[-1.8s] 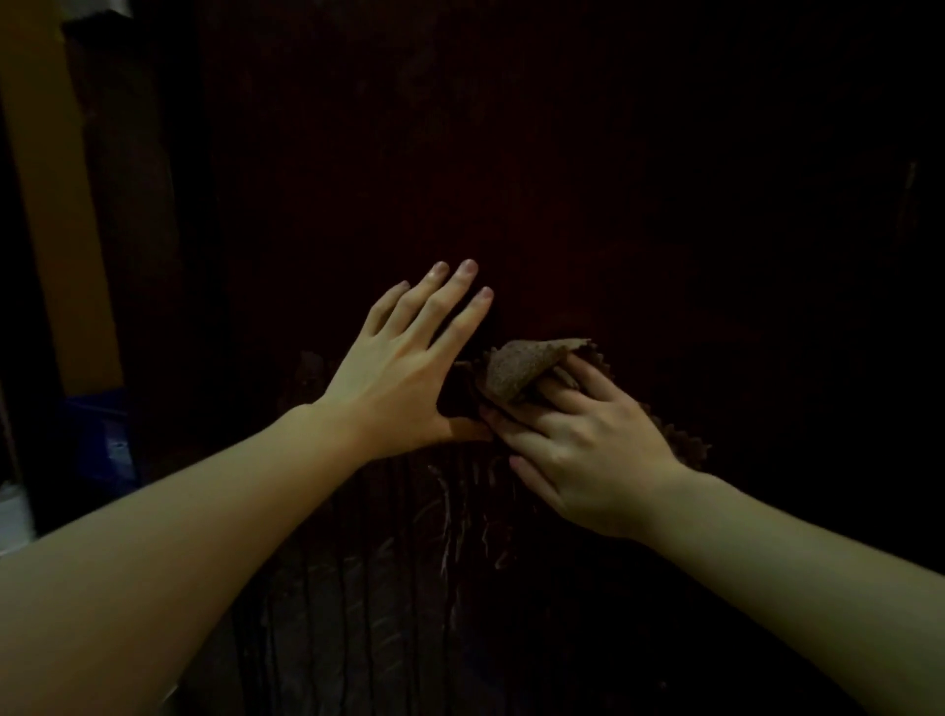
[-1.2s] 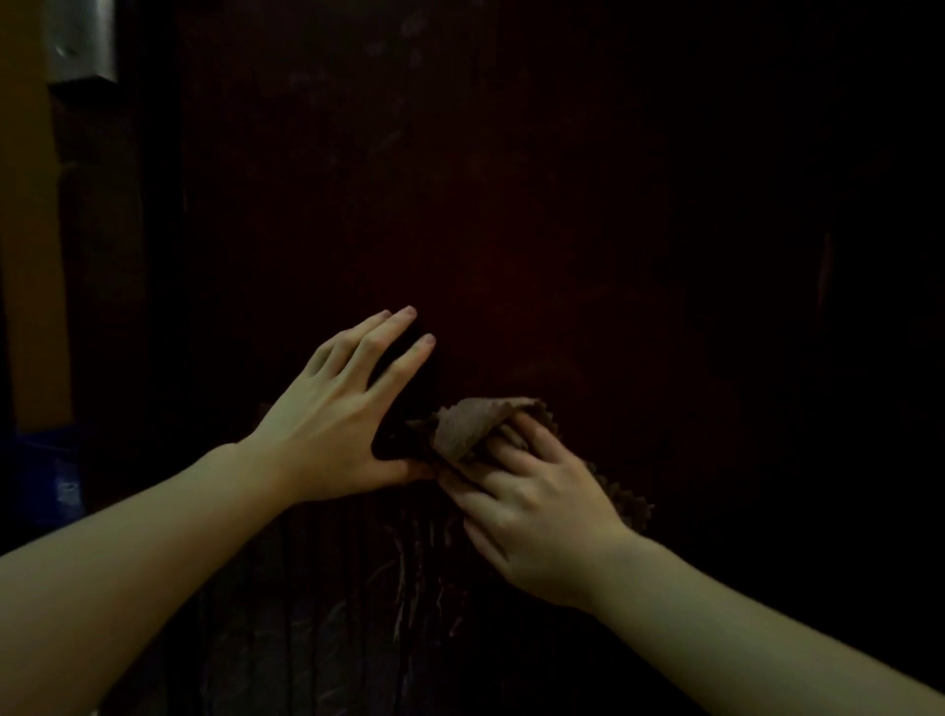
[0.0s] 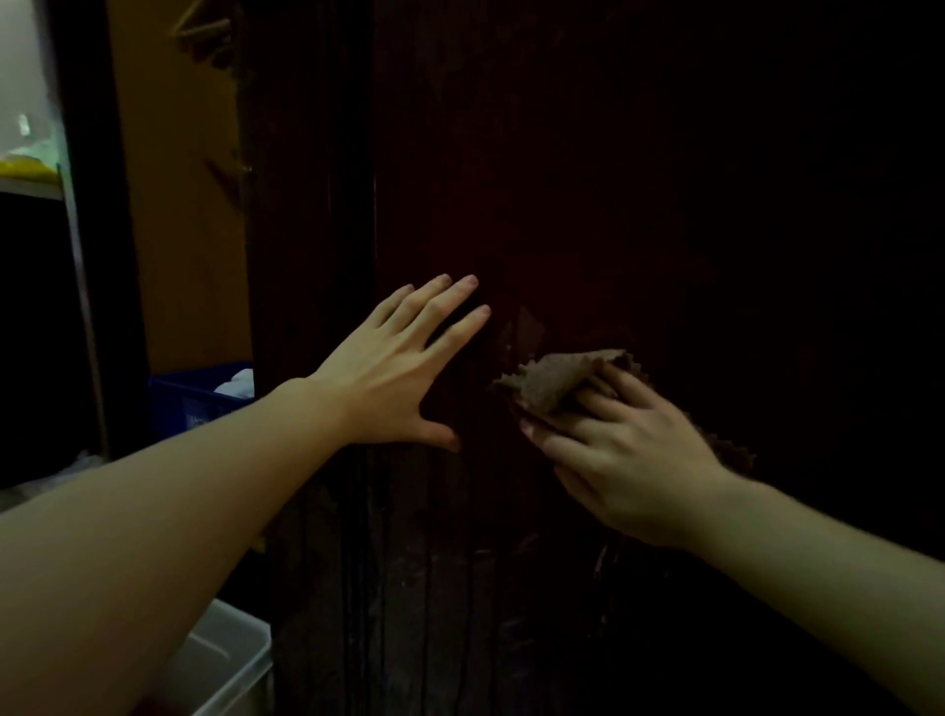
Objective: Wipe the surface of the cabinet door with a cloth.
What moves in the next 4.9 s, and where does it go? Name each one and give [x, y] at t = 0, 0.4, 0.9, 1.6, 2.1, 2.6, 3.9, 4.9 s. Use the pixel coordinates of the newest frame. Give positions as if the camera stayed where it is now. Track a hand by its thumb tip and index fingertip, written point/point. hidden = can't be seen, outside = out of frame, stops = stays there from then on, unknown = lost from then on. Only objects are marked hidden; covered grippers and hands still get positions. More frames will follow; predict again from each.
brown cloth with zigzag edges: [565, 381] [530, 356] [494, 301] [405, 377] [386, 347] [388, 404] [304, 467] [322, 491]
left hand: [458, 439]/[477, 299] [432, 432]/[427, 297] [361, 442]/[361, 319] [304, 465]/[349, 339] [324, 433]/[340, 325] [324, 445]/[339, 333] [243, 534]/[256, 439] [238, 547]/[264, 471]
right hand: [559, 460]/[539, 421] [515, 439]/[502, 392] [463, 386]/[458, 336] [398, 440]/[393, 421] [377, 417]/[370, 384] [385, 461]/[386, 442] [309, 532]/[319, 498] [336, 549]/[336, 526]

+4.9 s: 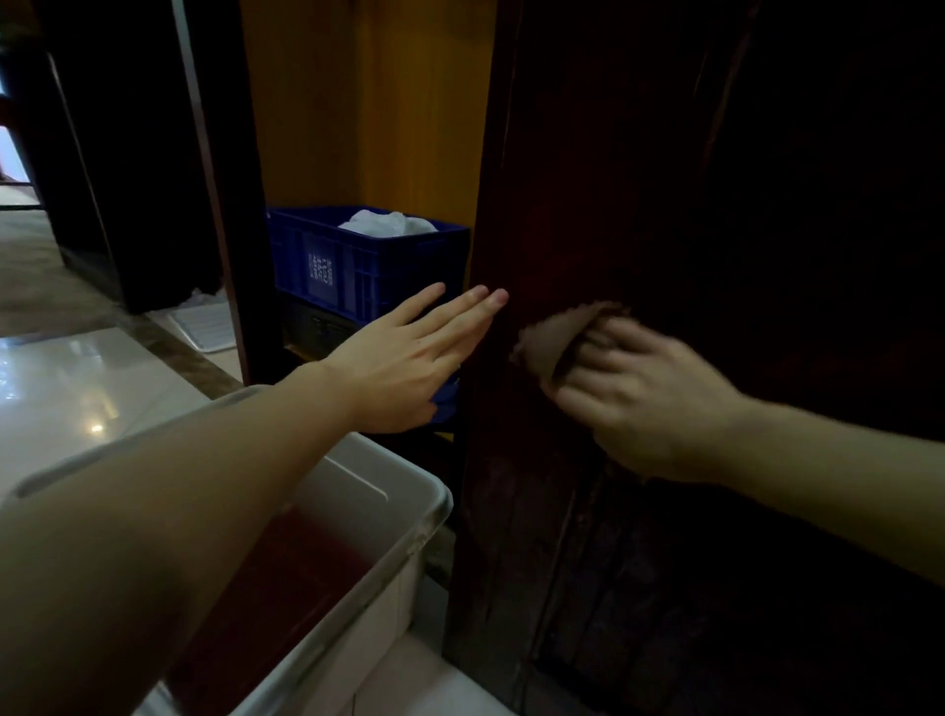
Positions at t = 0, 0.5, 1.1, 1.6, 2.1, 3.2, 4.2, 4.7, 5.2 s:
brown cloth with zigzag edges: [563, 340] [557, 404] [671, 367] [682, 400] [758, 434] outside outside outside outside
left hand: [444, 394]/[487, 303] [499, 366]/[531, 284] [562, 356]/[629, 217] [647, 345]/[712, 194] [711, 333]/[761, 166] [876, 361]/outside outside outside outside
right hand: [591, 415]/[572, 386] [603, 466]/[574, 432] [714, 433]/[670, 400] [698, 470]/[671, 441] [761, 514]/[714, 448] [918, 528]/[923, 412] outside outside outside

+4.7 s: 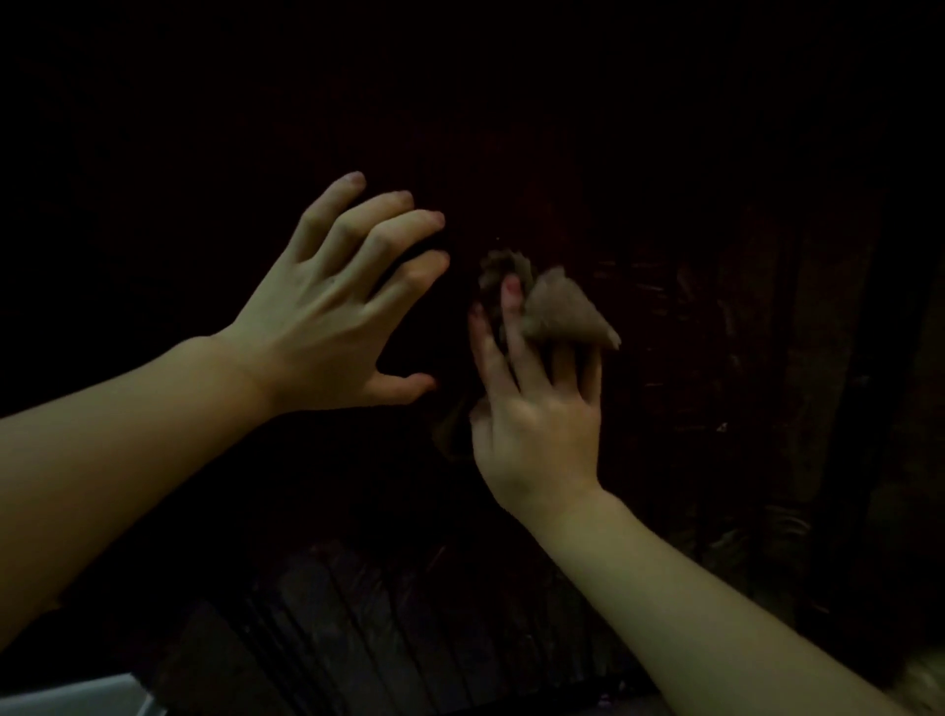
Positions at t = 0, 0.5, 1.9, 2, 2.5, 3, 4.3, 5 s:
brown cloth with zigzag edges: [549, 309] [582, 263] [687, 238] [706, 290] [743, 318] [797, 331] [927, 248] outside
left hand: [431, 364]/[429, 236] [458, 359]/[470, 246] [548, 356]/[575, 260] [552, 353]/[578, 263] [586, 354]/[617, 271] [633, 324]/[664, 250] [763, 252]/[791, 185] [854, 221]/[864, 167]
right hand: [485, 377]/[486, 296] [493, 338]/[517, 253] [570, 299]/[617, 215] [594, 347]/[646, 270] [628, 365]/[685, 288] [682, 355]/[736, 299] [805, 265]/[860, 211] [854, 294]/outside

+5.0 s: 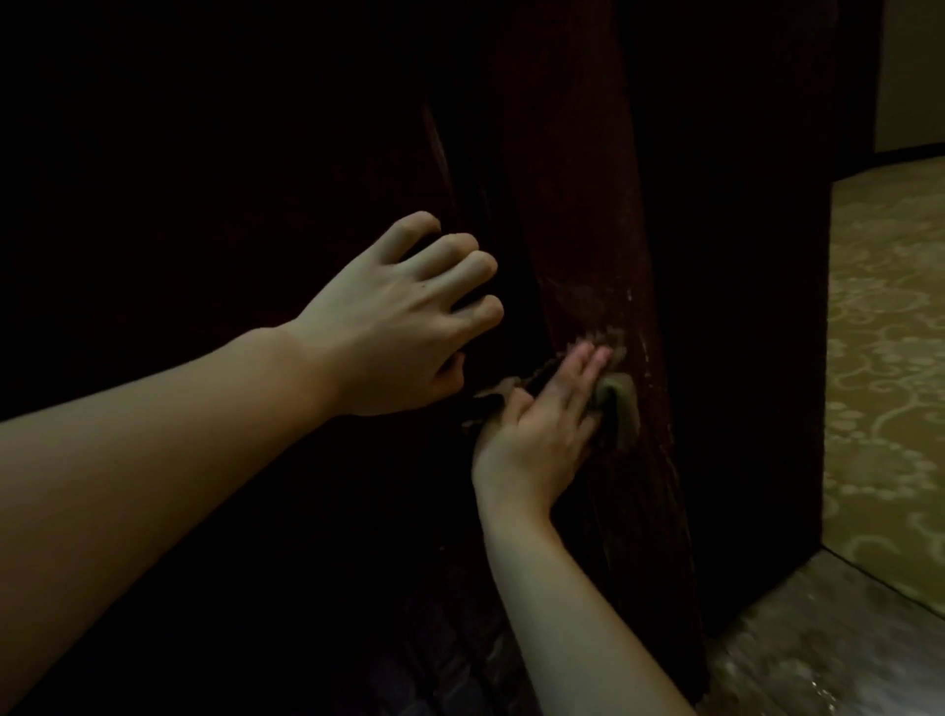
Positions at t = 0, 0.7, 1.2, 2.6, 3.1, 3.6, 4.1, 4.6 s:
brown cloth with zigzag edges: [605, 394] [610, 284] [645, 337] [665, 478] [657, 516] [660, 549] [667, 564] [682, 601]
left hand: [466, 346]/[472, 292] [500, 347]/[513, 279] [519, 380]/[548, 302] [609, 449]/[618, 395] [625, 467]/[634, 408] [635, 498]/[642, 433] [640, 535]/[664, 471] [653, 579]/[681, 516]
right hand: [518, 388]/[582, 337] [522, 319]/[562, 240] [571, 339]/[610, 287] [630, 469]/[670, 435] [633, 504]/[667, 481] [633, 541]/[675, 516] [631, 554]/[673, 526] [639, 595]/[678, 567]

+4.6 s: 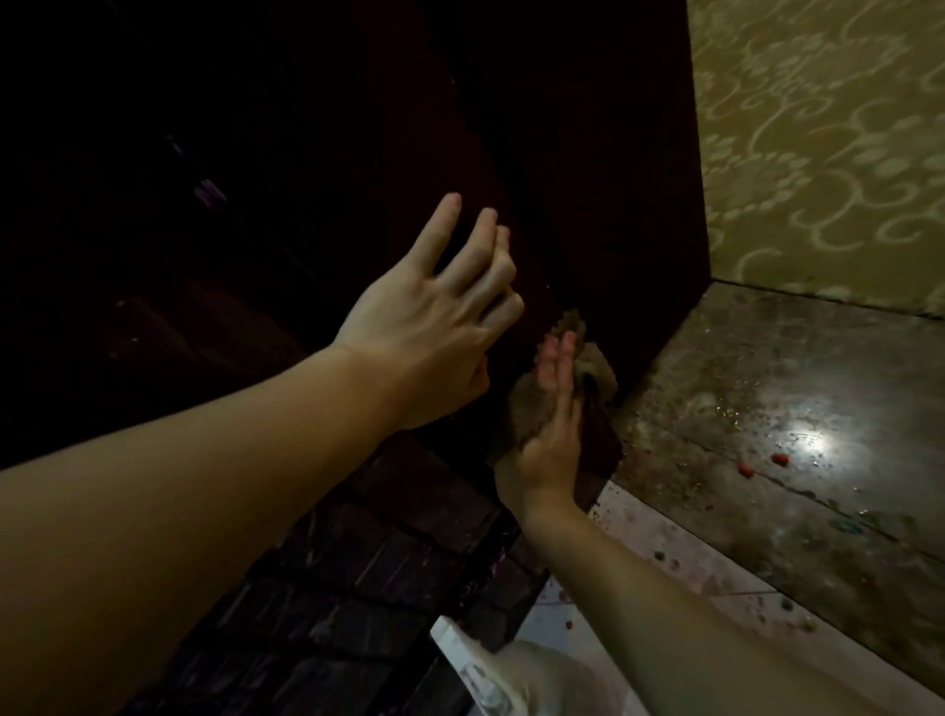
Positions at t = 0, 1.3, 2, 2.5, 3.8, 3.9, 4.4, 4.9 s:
brown cloth with zigzag edges: [561, 376] [587, 478] [517, 328] [326, 125] [364, 230] [356, 231] [289, 341] [223, 278]
left hand: [501, 357]/[522, 259] [536, 407]/[561, 300] [408, 316]/[432, 172] [93, 312]/outside [29, 457]/outside [29, 464]/outside outside [13, 543]/outside
right hand: [510, 389]/[551, 340] [571, 484]/[605, 437] [468, 392]/[489, 299] [300, 272]/[274, 126] [399, 348]/[321, 273] [389, 357]/[319, 281] [294, 421]/[196, 287] [249, 410]/[161, 302]

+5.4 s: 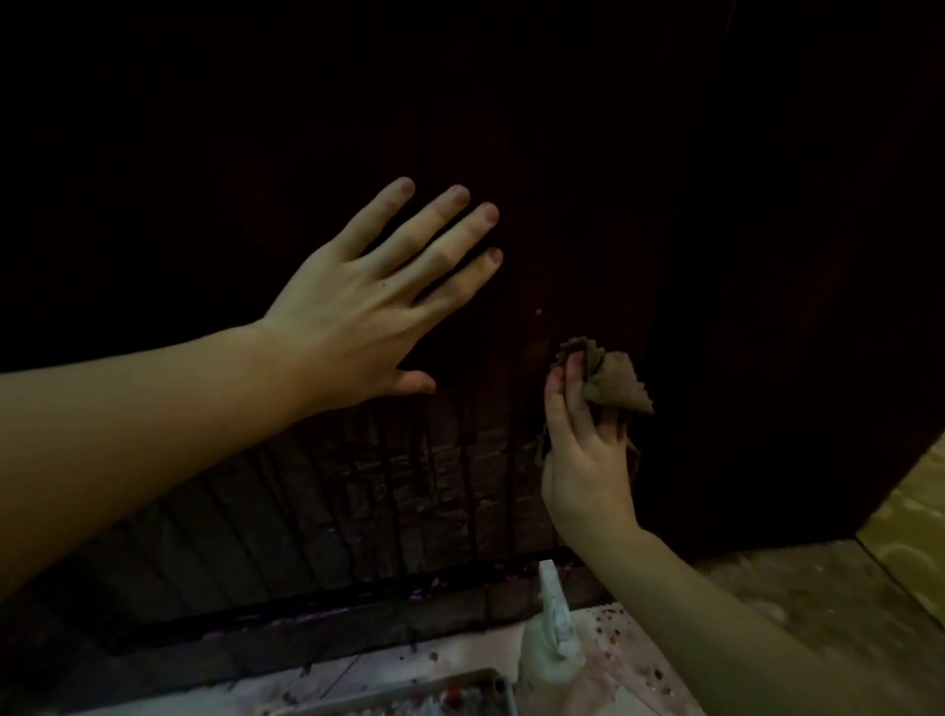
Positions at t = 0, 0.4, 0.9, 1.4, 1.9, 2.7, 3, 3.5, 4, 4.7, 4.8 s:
brown cloth with zigzag edges: [605, 381] [573, 384] [550, 382] [497, 369] [484, 408] [354, 378] [346, 407] [244, 383] [198, 393] [154, 418] [192, 434]
left hand: [429, 374]/[493, 236] [405, 382]/[431, 241] [405, 399]/[400, 269] [367, 417]/[323, 289] [283, 432]/[212, 322] [230, 451]/[154, 340] [215, 454]/[130, 344] [170, 467]/[73, 351] [133, 464]/[65, 355] [112, 482]/outside [101, 483]/outside
right hand: [551, 432]/[554, 364] [552, 440]/[515, 375] [540, 440]/[486, 385] [488, 430]/[430, 377] [481, 464]/[421, 411] [354, 450]/[295, 390] [356, 471]/[301, 420] [251, 460]/[200, 404] [189, 483]/[173, 441] [165, 496]/[126, 445] [203, 505]/[161, 457]

